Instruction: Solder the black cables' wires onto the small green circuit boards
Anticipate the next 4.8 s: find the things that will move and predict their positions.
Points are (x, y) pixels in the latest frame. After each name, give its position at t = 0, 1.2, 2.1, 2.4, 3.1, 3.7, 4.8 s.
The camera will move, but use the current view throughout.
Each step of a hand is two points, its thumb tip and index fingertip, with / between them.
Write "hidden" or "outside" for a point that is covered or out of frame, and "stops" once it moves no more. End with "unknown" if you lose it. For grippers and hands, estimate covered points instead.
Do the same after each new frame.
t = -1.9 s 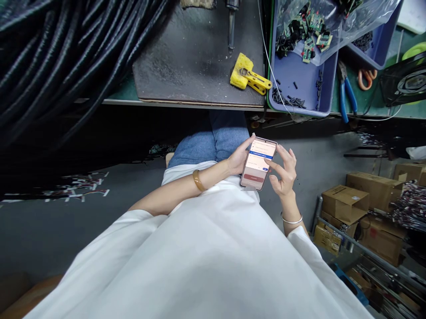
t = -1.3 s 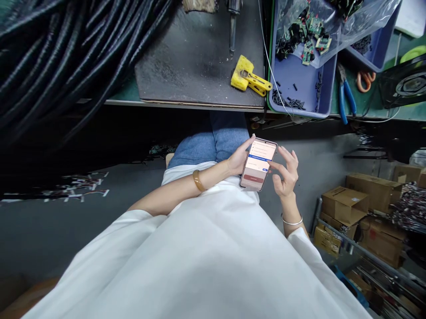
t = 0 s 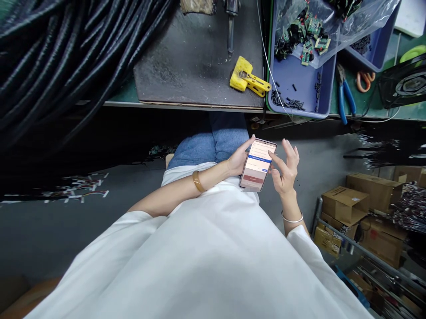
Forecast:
left hand: (254, 137)/(271, 152) (253, 137)/(273, 154) (253, 136)/(274, 154) (257, 139)/(274, 157) (260, 146)/(271, 159) (259, 148)/(269, 160) (266, 169)/(271, 165)
right hand: (272, 170)/(267, 154) (272, 191)/(268, 171) (279, 177)/(272, 165) (296, 164)/(283, 157) (301, 158)/(284, 157) (286, 153)/(277, 146) (289, 151)/(274, 146)

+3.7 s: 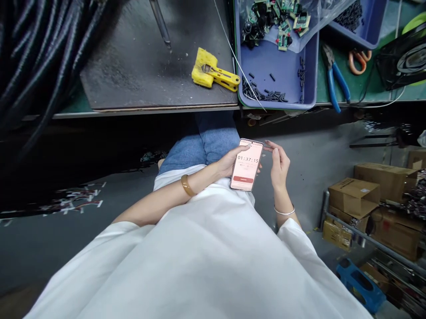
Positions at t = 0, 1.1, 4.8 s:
left hand: (249, 146)/(261, 158) (258, 168)/(264, 163) unknown
right hand: (276, 149)/(268, 143) (280, 147)/(265, 143) (312, 105)/(300, 100)

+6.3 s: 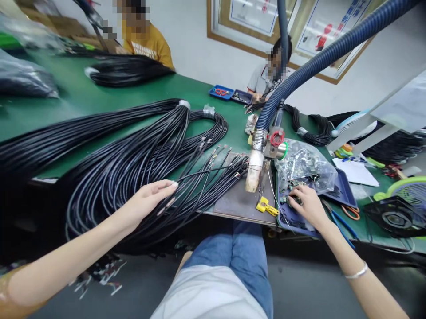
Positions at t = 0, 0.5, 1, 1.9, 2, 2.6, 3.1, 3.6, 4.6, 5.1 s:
black cable with white connector: hidden hidden (181, 210) (181, 253) (172, 253) (182, 245) (182, 246) (181, 247) (182, 246) (185, 244)
small green circuit board: hidden hidden hidden (287, 209) (286, 210) (296, 208) (263, 216) (261, 216) (260, 215) (260, 211)
thin silver solder wire: (275, 195) (275, 196) (274, 187) (272, 173) (270, 172) (277, 184) (262, 195) (263, 198) stops
left hand: (182, 184)/(176, 194) (204, 183)/(201, 171) (230, 189)/(232, 184) (251, 228)/(248, 229) (247, 225)/(243, 225) (262, 225)/(257, 224) (260, 218)/(253, 219) (260, 225)/(254, 226) (255, 216)/(253, 220) (256, 213)/(255, 216)
right hand: (290, 197)/(290, 197) (285, 241)/(281, 230) unknown

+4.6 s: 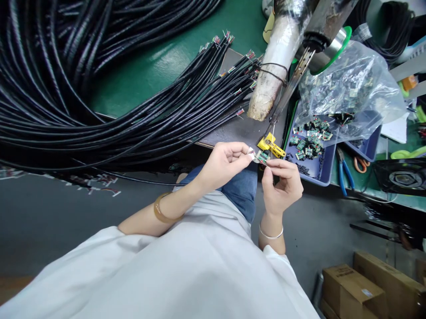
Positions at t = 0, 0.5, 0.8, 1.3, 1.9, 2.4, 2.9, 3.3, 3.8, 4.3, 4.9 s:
black cable with white connector: (148, 182) (153, 179) (155, 176) (156, 172) (157, 172) (158, 170) (157, 173) (147, 174) stops
small green circuit board: (263, 158) (264, 152) (265, 145) (270, 137) (267, 139) (270, 136) (267, 144) (268, 158) (265, 160) (262, 173) (263, 161)
thin silver solder wire: (273, 137) (274, 137) (265, 153) (266, 144) (266, 148) (266, 144) (270, 150) (263, 136) (269, 147) (274, 146) (268, 147)
left hand: (257, 159)/(253, 162) (259, 154)/(257, 157) (260, 149)/(259, 153) (261, 143)/(261, 147) (259, 145)/(258, 149) (262, 140)/(259, 147) (258, 148)/(258, 154) (259, 157)/(255, 158) (263, 169)/(257, 167) (257, 176)/(258, 177) (259, 166)/(255, 164)
right hand: (266, 168)/(268, 173) (265, 164)/(268, 168) (264, 159)/(264, 163) (267, 152)/(267, 158) (266, 154)/(266, 161) (267, 151)/(267, 154) (271, 154)/(272, 156) (277, 157)/(280, 160) (266, 163)/(262, 162) (265, 171)/(264, 174) (265, 161)/(263, 164)

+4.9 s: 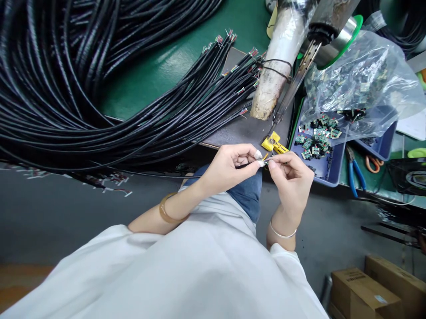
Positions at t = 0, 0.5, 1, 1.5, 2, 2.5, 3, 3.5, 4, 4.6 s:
black cable with white connector: (153, 175) (150, 177) (159, 172) (163, 167) (163, 166) (163, 166) (161, 167) (149, 174) stops
small green circuit board: (268, 161) (263, 154) (269, 146) (274, 139) (275, 138) (275, 137) (272, 149) (275, 160) (267, 162) (266, 162)
thin silver solder wire: (272, 146) (280, 153) (269, 151) (273, 145) (273, 144) (272, 142) (277, 144) (296, 159) (280, 153) (280, 149)
left hand: (264, 166)/(259, 164) (259, 157)/(255, 160) (262, 150)/(259, 159) (265, 142)/(259, 151) (267, 140)/(263, 149) (266, 140)/(264, 149) (264, 153)/(258, 160) (263, 164)/(262, 160) (260, 166)/(258, 167) (259, 166)/(256, 167)
right hand: (270, 161)/(267, 164) (293, 163)/(298, 160) (272, 156)/(273, 158) (275, 151)/(277, 153) (276, 149)/(277, 152) (276, 148)/(276, 152) (279, 150)/(280, 152) (299, 165)/(300, 156) (268, 171)/(264, 156) (271, 168)/(267, 155)

